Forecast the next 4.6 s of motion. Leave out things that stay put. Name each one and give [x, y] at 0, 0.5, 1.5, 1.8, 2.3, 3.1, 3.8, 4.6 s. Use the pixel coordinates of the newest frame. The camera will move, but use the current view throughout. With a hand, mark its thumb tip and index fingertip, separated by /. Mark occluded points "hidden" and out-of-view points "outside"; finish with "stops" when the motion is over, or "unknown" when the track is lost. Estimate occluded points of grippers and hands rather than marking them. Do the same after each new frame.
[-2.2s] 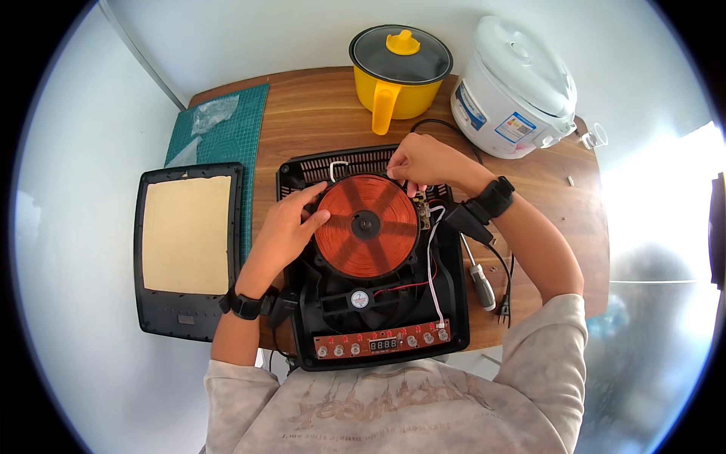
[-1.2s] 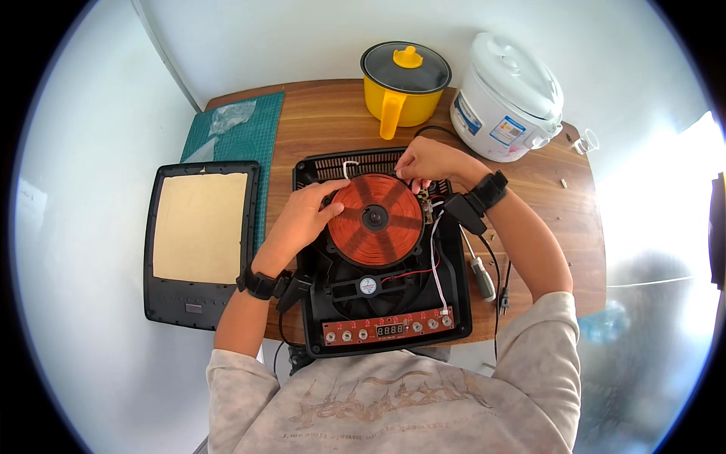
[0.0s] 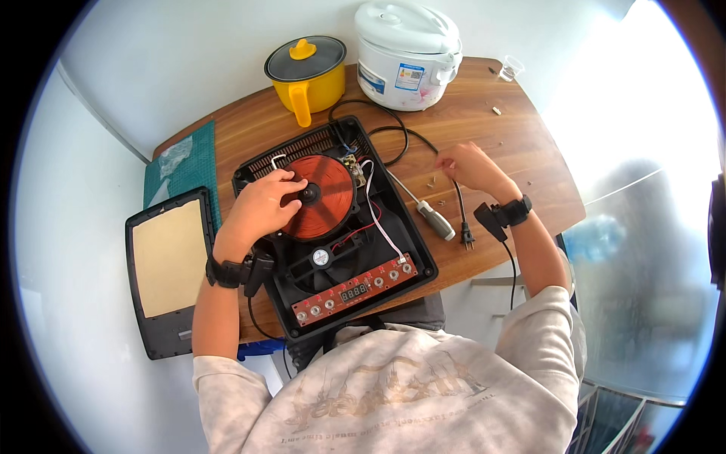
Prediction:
small metal screw: [431, 185] [429, 186] [323, 152] [322, 150] [320, 149] hidden hidden hidden
left hand: [295, 203]/[303, 184] [301, 212]/[303, 184] [307, 212]/[306, 186] stops
right hand: [448, 168]/[437, 165] [435, 183]/[428, 182] [323, 147]/[325, 149] [322, 146]/[325, 145] [324, 144]/[320, 143] [323, 152]/[318, 149] stops

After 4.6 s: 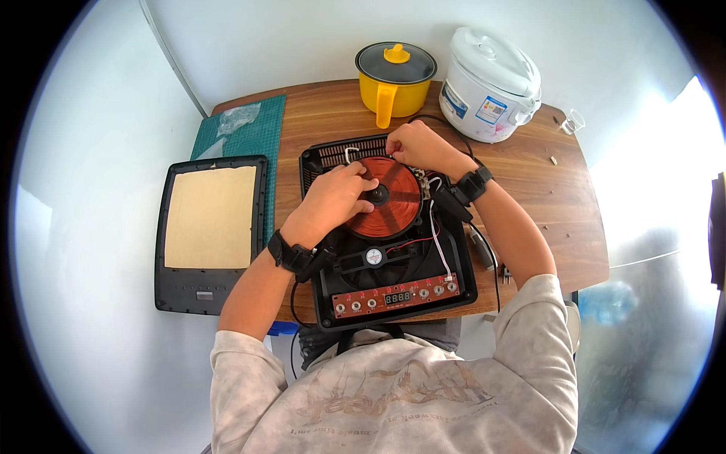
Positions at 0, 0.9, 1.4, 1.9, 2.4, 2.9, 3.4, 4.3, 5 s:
screwdriver with grey and white handle: [478, 238] [478, 238] [478, 238] [478, 238] [478, 238] [478, 238] [478, 238] [513, 191] [431, 141]
right hand: [397, 155]/[392, 153] [394, 151]/[396, 151] [397, 153]/[393, 151] [395, 151]/[399, 151] [395, 153]/[394, 152] [393, 154]/[395, 153] [485, 191]/[492, 193] [520, 203]/[528, 190] [447, 140]/[451, 123]

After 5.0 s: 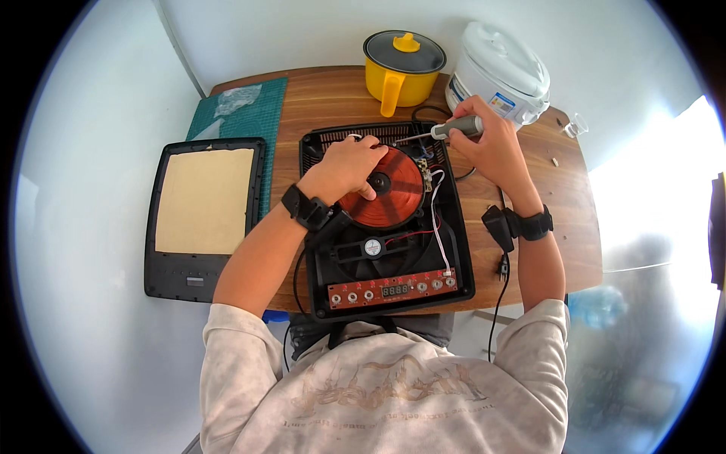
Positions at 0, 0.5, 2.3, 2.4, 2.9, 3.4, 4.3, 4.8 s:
screwdriver with grey and white handle: [439, 132] [437, 132] [409, 109] [404, 107] [398, 99] [393, 101] [399, 109] [408, 105]
right hand: [454, 132]/[459, 115] [450, 132]/[456, 115] [412, 89]/[408, 79] [403, 90]/[402, 81] [393, 76]/[391, 66] [372, 86]/[389, 67] [402, 104]/[398, 84] [404, 94]/[416, 78]

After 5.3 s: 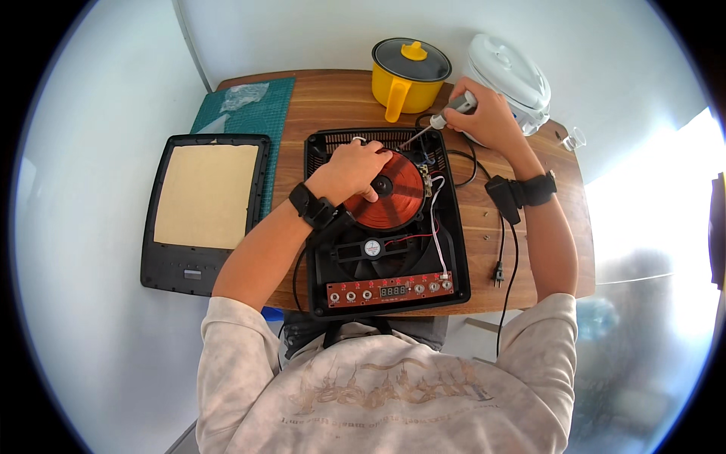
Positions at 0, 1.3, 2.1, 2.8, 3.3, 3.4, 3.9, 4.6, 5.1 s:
screwdriver with grey and white handle: [438, 121] [447, 128] [442, 164] [451, 132] [449, 131] [448, 131] [446, 128] [433, 174] [451, 135]
right hand: [449, 112]/[459, 103] [455, 132]/[446, 120] [441, 169]/[456, 167] [465, 137]/[454, 123] [464, 134]/[451, 124] [464, 134]/[450, 123] [459, 130]/[447, 122] [431, 176]/[444, 173] [454, 145]/[457, 132]

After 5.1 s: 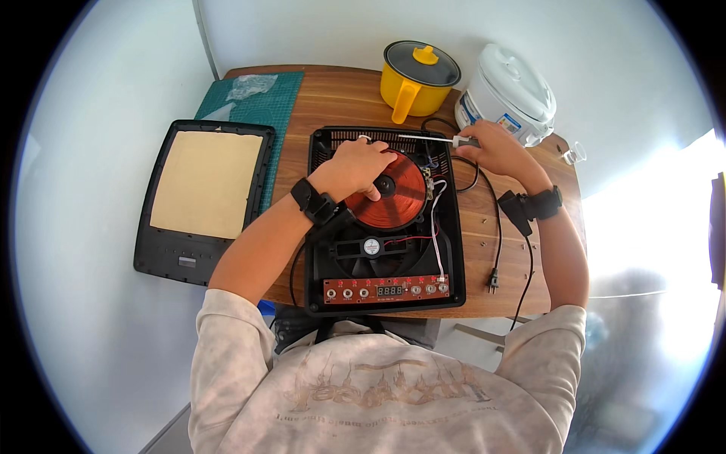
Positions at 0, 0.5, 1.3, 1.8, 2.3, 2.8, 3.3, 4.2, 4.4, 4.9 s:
screwdriver with grey and white handle: [456, 141] [453, 137] [456, 135] [453, 138] [449, 132] [442, 161] [443, 174] [450, 129] [445, 127] [442, 125]
right hand: [458, 151]/[462, 138] [463, 143]/[455, 128] [465, 142]/[456, 128] [464, 142]/[450, 129] [458, 138]/[449, 132] [445, 173]/[448, 168] [431, 171]/[444, 174] [464, 134]/[449, 127] [458, 131]/[443, 126] [451, 126]/[441, 124]

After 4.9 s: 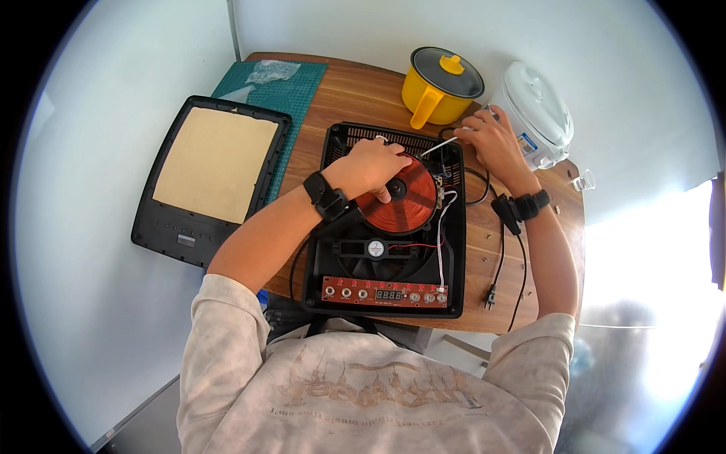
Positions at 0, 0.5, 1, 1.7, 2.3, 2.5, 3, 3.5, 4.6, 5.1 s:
screwdriver with grey and white handle: [461, 136] [450, 133] [456, 160] [465, 142] [460, 136] [460, 137] [459, 137] [454, 174] [470, 146] [467, 154]
right hand: [469, 138]/[459, 135] [461, 134]/[462, 138] [458, 172]/[458, 165] [473, 149]/[462, 146] [464, 140]/[457, 139] [463, 139]/[457, 139] [465, 140]/[457, 142] [455, 186]/[461, 182] [468, 150]/[474, 143] [468, 157]/[466, 149]

